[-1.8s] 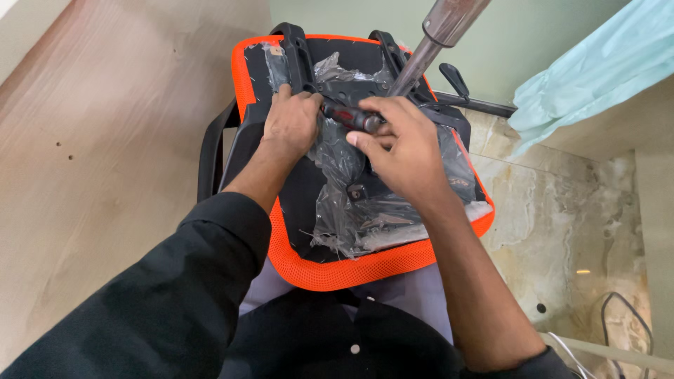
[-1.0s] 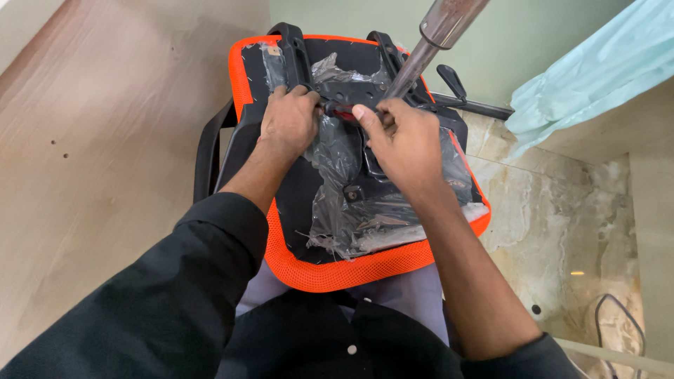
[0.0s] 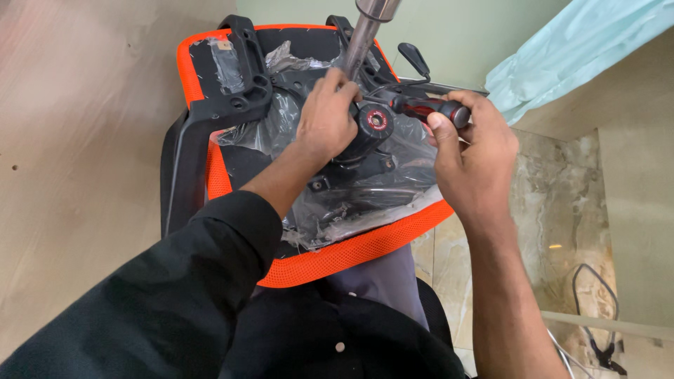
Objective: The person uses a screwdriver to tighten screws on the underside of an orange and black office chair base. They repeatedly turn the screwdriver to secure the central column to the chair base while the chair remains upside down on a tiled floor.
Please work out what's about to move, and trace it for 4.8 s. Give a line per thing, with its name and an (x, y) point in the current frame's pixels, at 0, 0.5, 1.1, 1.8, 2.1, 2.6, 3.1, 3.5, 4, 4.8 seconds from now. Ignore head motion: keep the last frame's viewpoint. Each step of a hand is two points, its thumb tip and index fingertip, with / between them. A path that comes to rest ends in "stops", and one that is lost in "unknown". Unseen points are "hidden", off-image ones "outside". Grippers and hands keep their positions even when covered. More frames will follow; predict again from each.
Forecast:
red and black screwdriver: (413, 106) (431, 97) (452, 52) (436, 69) (435, 54) (429, 59) (432, 69) (428, 66) (425, 55) (433, 65)
left hand: (342, 113)/(355, 99) (362, 98)/(368, 109) (363, 107)/(375, 95) (378, 106)/(377, 103) (378, 106)/(366, 103) (372, 112)/(357, 114) (368, 116)/(361, 117) (366, 116)/(363, 114) (366, 117)/(362, 115) (363, 109)/(361, 112)
right hand: (435, 113)/(447, 94) (480, 65)/(468, 63) outside/(511, 2) (511, 21)/(500, 23) (444, 58)/(484, 15) (413, 74)/(423, 52) (396, 76)/(414, 62) (389, 78)/(408, 63) (396, 71)/(416, 43) (400, 74)/(411, 57)

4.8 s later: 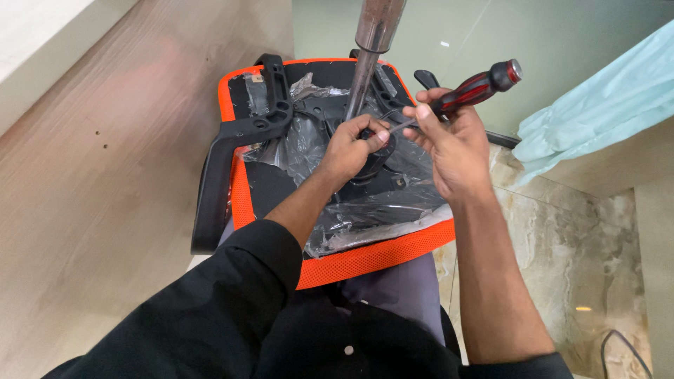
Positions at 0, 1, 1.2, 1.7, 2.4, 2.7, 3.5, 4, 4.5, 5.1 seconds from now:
red and black screwdriver: (451, 101) (427, 104) (434, 97) (433, 99) (435, 103) (447, 101) (449, 102) (432, 100) (436, 99) (438, 100)
right hand: (420, 107)/(431, 94) (401, 115)/(419, 99) (412, 119)/(426, 83) (415, 117)/(427, 80) (404, 116)/(423, 95) (419, 116)/(433, 84) (417, 113)/(437, 96) (402, 105)/(423, 88) (411, 108)/(432, 83) (403, 108)/(425, 98)

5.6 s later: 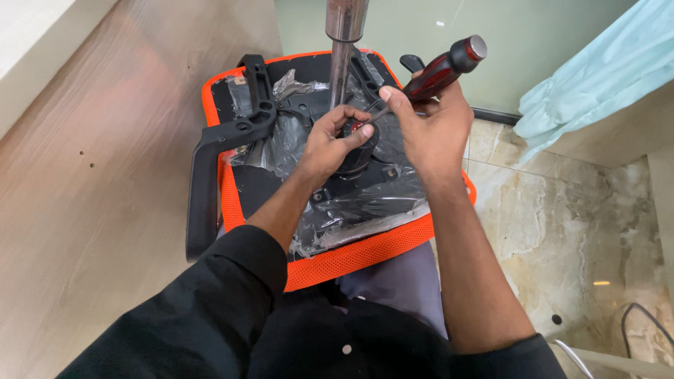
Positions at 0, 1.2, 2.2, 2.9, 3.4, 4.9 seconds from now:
red and black screwdriver: (421, 87) (426, 114) (425, 90) (416, 87) (417, 88) (425, 101)
right hand: (390, 91)/(417, 75) (388, 112)/(402, 97) (392, 78)/(416, 76) (393, 100)/(412, 74) (395, 100)/(415, 78) (392, 86)/(405, 90)

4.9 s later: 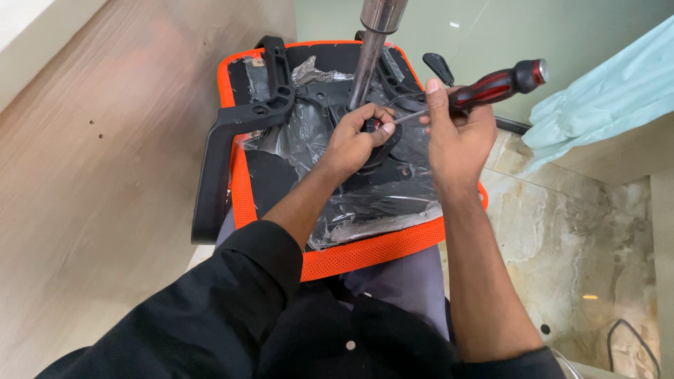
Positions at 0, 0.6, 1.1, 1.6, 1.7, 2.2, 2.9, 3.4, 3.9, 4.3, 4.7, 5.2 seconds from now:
red and black screwdriver: (463, 99) (463, 89) (463, 96) (461, 90) (457, 86) (454, 93) (454, 81) (455, 79) (459, 82) (452, 82) (455, 84) (454, 88)
right hand: (431, 80)/(443, 86) (441, 109)/(453, 85) (431, 97)/(448, 77) (425, 80)/(440, 82) (428, 97)/(443, 74) (423, 86)/(432, 73) (431, 94)/(448, 62) (434, 98)/(454, 68) (432, 101)/(444, 79) (421, 99)/(433, 75) (422, 92)/(433, 72) (417, 100)/(432, 76)

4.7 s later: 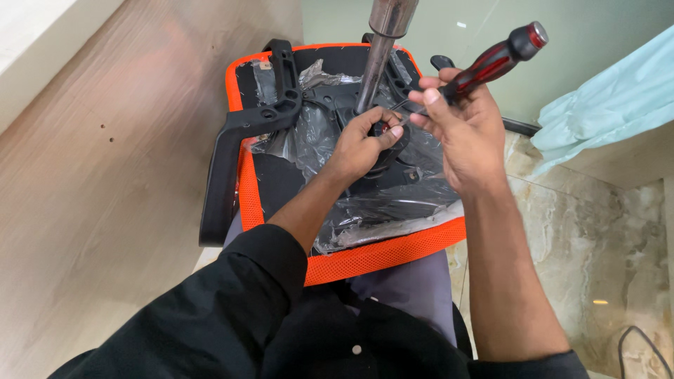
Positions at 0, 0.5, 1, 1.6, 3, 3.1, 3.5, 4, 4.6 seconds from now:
right hand: (431, 91)/(443, 71) (425, 100)/(441, 75) (424, 99)/(436, 78) (443, 100)/(458, 68) (431, 90)/(447, 78) (442, 97)/(449, 70) (430, 74)/(445, 76) (431, 76)/(450, 76) (422, 82)/(443, 79)

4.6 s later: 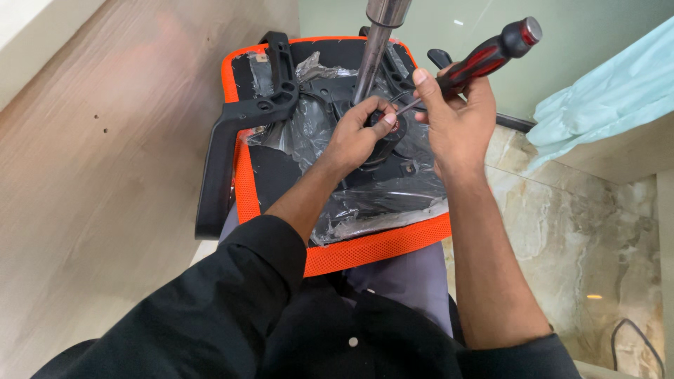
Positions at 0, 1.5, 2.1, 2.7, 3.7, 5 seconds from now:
red and black screwdriver: (459, 77) (453, 68) (451, 76) (449, 65) (454, 74) (456, 71)
right hand: (420, 75)/(441, 72) (422, 85)/(437, 62) (418, 88)/(438, 61) (414, 81)/(434, 59) (419, 77)/(438, 56) (424, 80)/(441, 61)

